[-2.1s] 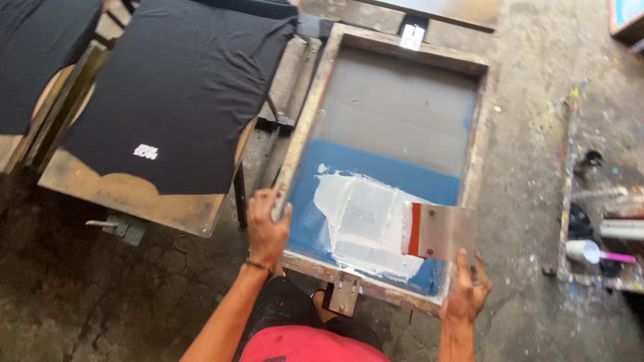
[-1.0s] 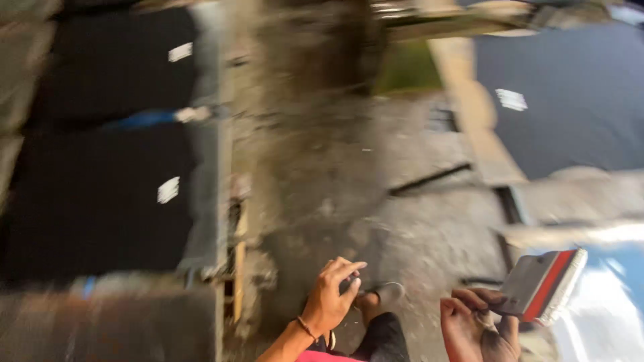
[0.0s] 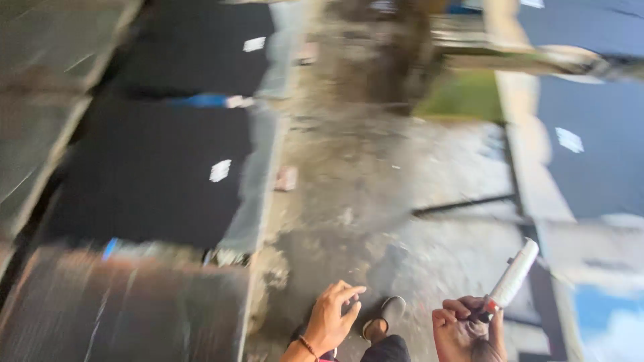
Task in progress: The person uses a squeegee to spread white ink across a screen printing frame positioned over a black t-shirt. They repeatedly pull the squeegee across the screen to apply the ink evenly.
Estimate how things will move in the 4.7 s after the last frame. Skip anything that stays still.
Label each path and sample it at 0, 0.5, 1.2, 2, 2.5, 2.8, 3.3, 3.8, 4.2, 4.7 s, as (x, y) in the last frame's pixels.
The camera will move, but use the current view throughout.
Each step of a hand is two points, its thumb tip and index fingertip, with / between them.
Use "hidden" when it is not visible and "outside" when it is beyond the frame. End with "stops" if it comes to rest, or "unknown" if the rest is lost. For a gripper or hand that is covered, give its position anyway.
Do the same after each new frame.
metal squeegee with red blade: (509, 282) outside outside outside outside outside outside outside outside outside
left hand: (359, 303)/(366, 292) (542, 310)/(558, 305) outside outside outside outside outside outside outside outside
right hand: (498, 308)/(490, 308) outside outside outside outside outside outside outside outside outside

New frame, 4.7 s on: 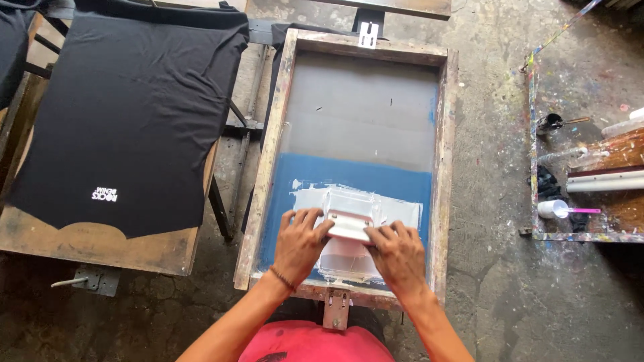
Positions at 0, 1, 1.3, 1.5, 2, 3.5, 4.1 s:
metal squeegee with red blade: (349, 226) (346, 242) (347, 265) (376, 253) (419, 243) (358, 224) (258, 217)
wooden screen printing frame with blue and grey mesh: (355, 161) (355, 161) (355, 161) (355, 161) (356, 165) (296, 156) (214, 153)
left hand: (330, 235)/(329, 227) (330, 248)/(328, 238) (328, 268)/(329, 254) (306, 240)/(296, 216) (269, 204)/(252, 184) (192, 194)/(180, 176) (103, 188)/(90, 171)
right hand: (366, 246)/(366, 235) (363, 257)/(364, 242) (364, 279)/(364, 263) (397, 267)/(395, 255) (441, 256)/(442, 243) (375, 237)/(383, 221) (270, 229)/(283, 217)

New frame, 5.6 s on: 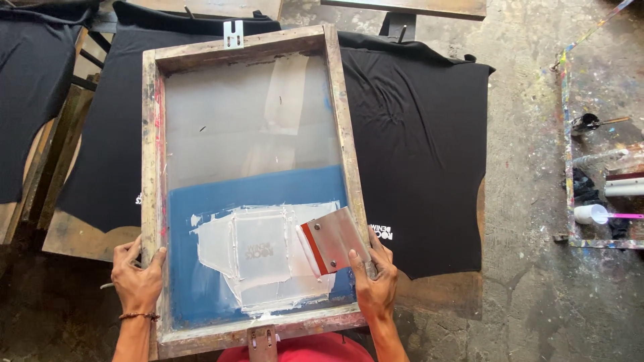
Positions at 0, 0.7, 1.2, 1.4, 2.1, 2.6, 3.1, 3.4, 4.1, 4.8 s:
metal squeegee with red blade: (331, 242) (316, 243) (294, 226) (297, 225) (306, 250) (314, 249) stops
wooden screen printing frame with blue and grey mesh: (256, 187) (238, 186) (222, 167) (227, 160) (251, 175) stops
left hand: (164, 248)/(140, 234) (145, 255)/(123, 240) (133, 230)/(114, 215) (138, 216)/(120, 200) (158, 210)/(146, 191) (163, 210)/(149, 191) (163, 208)/(151, 190) stops
right hand: (351, 253)/(353, 240) (333, 252)/(336, 237) (311, 237)/(317, 223) (313, 237)/(318, 227) (321, 266)/(328, 254) (328, 265)/(332, 257) (327, 265)/(329, 258) (329, 264)/(334, 253) (329, 263)/(333, 255) (328, 264)/(346, 250)

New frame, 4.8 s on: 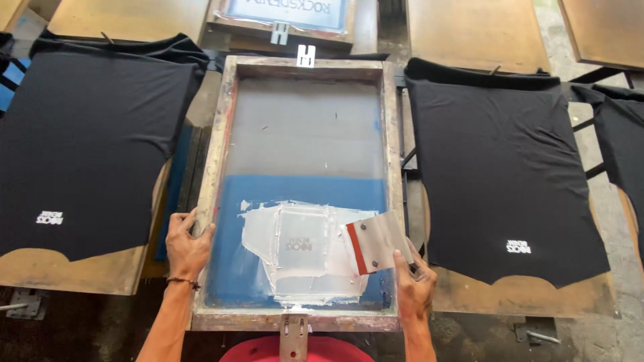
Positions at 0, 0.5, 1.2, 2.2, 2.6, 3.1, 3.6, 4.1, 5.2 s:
metal squeegee with red blade: (377, 242) (377, 245) (379, 244) (346, 251) (340, 249) (321, 245) (294, 245) (290, 218) (293, 261)
left hand: (212, 224)/(197, 209) (214, 224)/(197, 209) (216, 232)/(200, 214) (222, 244)/(214, 225) (239, 264)/(237, 245) (263, 254)/(262, 231) (274, 260)/(274, 250) (271, 226)/(268, 218) (273, 270)/(273, 255)
right hand: (398, 252)/(404, 240) (396, 253)/(403, 242) (393, 249)/(400, 241) (355, 263)/(359, 259) (354, 266)/(355, 257) (338, 254)/(338, 248) (313, 264)/(308, 251) (307, 231)/(307, 219) (311, 275)/(311, 261)

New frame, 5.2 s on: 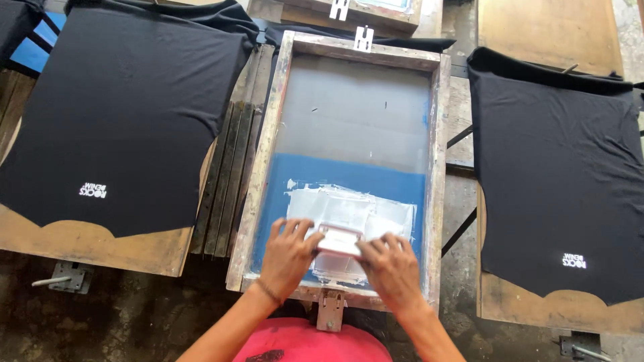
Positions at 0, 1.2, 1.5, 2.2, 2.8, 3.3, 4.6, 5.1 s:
metal squeegee with red blade: (340, 241) (347, 207) (339, 246) (343, 220) (367, 256) (415, 242) (424, 239) (427, 234)
left hand: (320, 248)/(322, 234) (328, 212)/(328, 204) (319, 256)/(320, 246) (324, 228)/(323, 217) (309, 251)/(306, 229) (265, 203)/(246, 183) (257, 194)/(244, 178) (263, 193)/(252, 177)
right hand: (357, 257)/(358, 244) (365, 222)/(365, 210) (357, 263)/(357, 254) (361, 234)/(361, 224) (381, 271)/(380, 259) (437, 256)/(436, 245) (445, 251)/(443, 239) (449, 247)/(441, 248)

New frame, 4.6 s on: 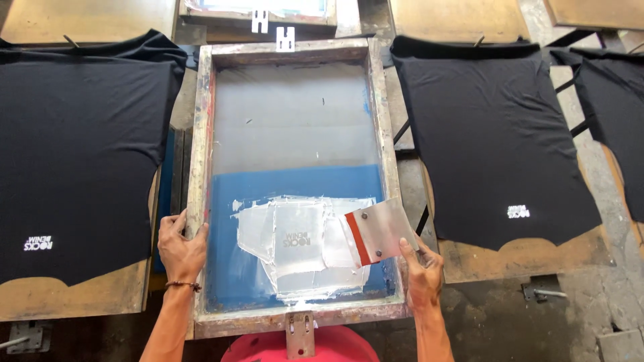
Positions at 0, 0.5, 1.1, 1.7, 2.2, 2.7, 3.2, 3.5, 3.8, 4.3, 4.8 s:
left hand: (205, 223)/(189, 210) (211, 221)/(197, 207) (211, 222)/(196, 206) (211, 222)/(196, 206) (212, 221)/(195, 206) (211, 220)/(195, 205) (213, 222)/(197, 206) (213, 220)/(196, 205) (212, 221)/(194, 206) (221, 232)/(203, 216) (221, 230)/(203, 215)

